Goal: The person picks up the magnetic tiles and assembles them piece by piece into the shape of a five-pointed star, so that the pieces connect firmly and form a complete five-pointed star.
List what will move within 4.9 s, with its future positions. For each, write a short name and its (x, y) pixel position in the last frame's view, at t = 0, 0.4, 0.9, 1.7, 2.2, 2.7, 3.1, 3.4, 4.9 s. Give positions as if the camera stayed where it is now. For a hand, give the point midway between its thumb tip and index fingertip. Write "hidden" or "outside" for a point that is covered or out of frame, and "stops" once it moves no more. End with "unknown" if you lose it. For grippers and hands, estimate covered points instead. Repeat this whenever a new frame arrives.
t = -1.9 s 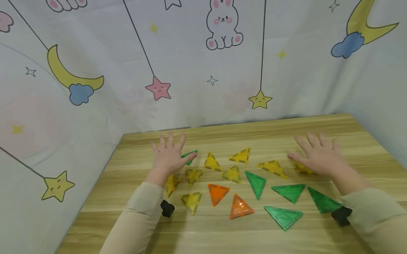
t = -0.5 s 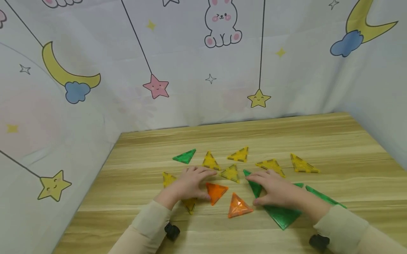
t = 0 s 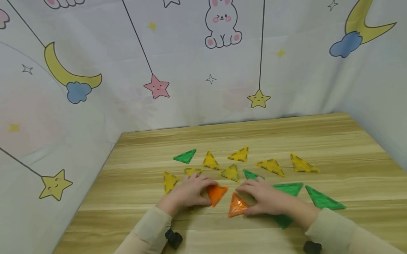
orange triangular tile: (238, 206) (238, 206) (237, 205) (233, 200) (230, 199) (225, 202) stops
pale yellow triangular tile: (192, 198) (194, 196) (194, 199) (207, 199) (207, 200) (201, 203) stops
pale yellow triangular tile: (231, 173) (231, 173) (231, 173) (231, 173) (231, 173) (231, 173) (230, 172) (230, 172) (235, 192)
left hand: (212, 192) (202, 194) (194, 199) (205, 194) (206, 195) (199, 198) stops
right hand: (234, 200) (232, 202) (231, 201) (229, 195) (226, 195) (231, 174) (230, 171) (229, 171) (233, 192)

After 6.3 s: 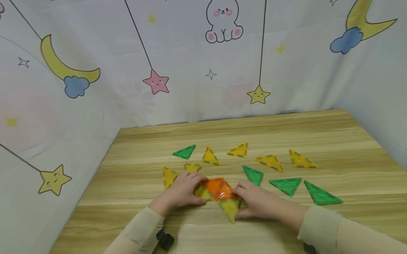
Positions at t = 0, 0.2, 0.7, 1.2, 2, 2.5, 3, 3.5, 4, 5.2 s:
orange triangular tile: (214, 186) (216, 186) (217, 186) (222, 185) (222, 183) (222, 183) (221, 183) (219, 182) (218, 182) (215, 183)
orange triangular tile: (225, 192) (227, 192) (228, 193) (233, 193) (233, 191) (232, 191) (231, 190) (229, 191) stops
pale yellow triangular tile: (203, 193) (204, 192) (204, 193) (210, 191) (210, 188) (210, 188) (209, 187) (208, 187) (209, 188) (204, 189)
pale yellow triangular tile: (192, 168) (192, 168) (192, 171) (191, 174) (188, 196) (193, 204) (199, 203) (205, 202) (205, 202) (201, 205)
left hand: (204, 189) (206, 188) (193, 173) (187, 175) (183, 196) (188, 205) (196, 204) (202, 202) (203, 197) (196, 197)
right hand: (228, 204) (229, 202) (227, 199) (230, 199) (228, 194) stops

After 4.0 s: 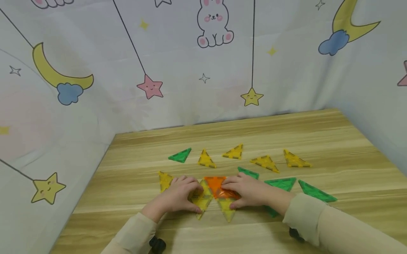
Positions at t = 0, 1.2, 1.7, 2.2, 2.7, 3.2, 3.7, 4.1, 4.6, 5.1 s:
orange triangular tile: (214, 185) (211, 186) (205, 190) (195, 197) stops
orange triangular tile: (225, 193) (222, 192) (217, 197) (207, 204) stops
pale yellow triangular tile: (205, 190) (200, 192) (194, 198) (183, 206) stops
pale yellow triangular tile: (227, 207) (226, 207) (220, 212) (209, 220) stops
pale yellow triangular tile: (202, 205) (197, 208) (192, 215) (180, 222) stops
golden yellow right-triangle tile: (165, 180) (165, 180) (165, 180) (165, 180) (165, 180) (166, 178) (171, 174) (172, 175) (176, 172) (176, 170)
golden yellow right-triangle tile: (205, 159) (205, 159) (205, 159) (205, 159) (205, 159) (205, 159) (203, 166) (208, 167) stops
left hand: (199, 199) (192, 200) (187, 204) (177, 209) (169, 193) (163, 183) (169, 178) (168, 176) stops
right hand: (221, 195) (222, 196) (216, 200) (207, 207) (207, 182) (208, 172) (206, 174) (209, 171) (209, 170) (207, 168)

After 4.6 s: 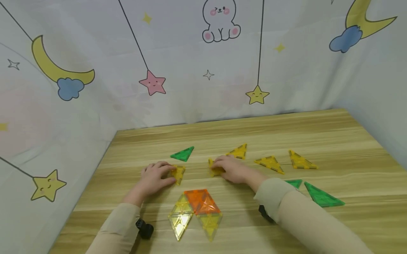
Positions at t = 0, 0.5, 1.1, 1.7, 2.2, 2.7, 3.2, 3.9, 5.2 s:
golden yellow right-triangle tile: (179, 173) (179, 172) (183, 170) (184, 172) (188, 172) (192, 171) (194, 171) (197, 172) (197, 175)
golden yellow right-triangle tile: (214, 168) (214, 166) (214, 167) (215, 169) (218, 172) (218, 170) (213, 170) (207, 172) (207, 174)
left hand: (173, 172) (172, 172) (174, 173) (175, 174) (180, 175) (188, 171) (189, 171) (194, 172) (196, 174)

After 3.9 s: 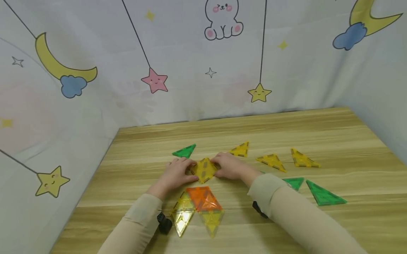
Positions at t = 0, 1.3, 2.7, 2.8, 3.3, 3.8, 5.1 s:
green right-triangle tile: (186, 152) (186, 152) (187, 151) (187, 151) (189, 151) (195, 151) (216, 152)
golden yellow right-triangle tile: (241, 150) (241, 150) (236, 151) (238, 150) (239, 150) (237, 150) (227, 152)
left hand: (195, 170) (197, 172) (183, 154) (183, 153) (185, 153) (188, 149) (215, 152)
right hand: (208, 167) (206, 168) (233, 152) (236, 150) (238, 148) (237, 148) (226, 148)

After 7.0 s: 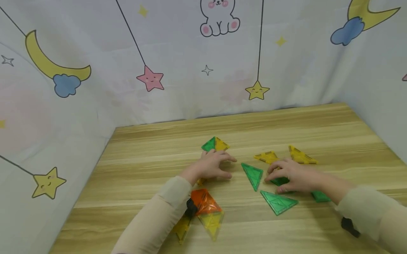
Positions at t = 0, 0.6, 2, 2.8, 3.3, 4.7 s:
green right-triangle tile: (253, 175) (253, 175) (253, 175) (253, 177) (244, 179) (240, 184)
green right-triangle tile: (279, 202) (276, 204) (239, 186) (237, 184) (231, 181) (229, 184)
left hand: (230, 167) (224, 171) (222, 175) (230, 177) (226, 175) (226, 175)
right hand: (266, 186) (265, 200) (232, 183) (249, 174) (242, 176) (279, 183)

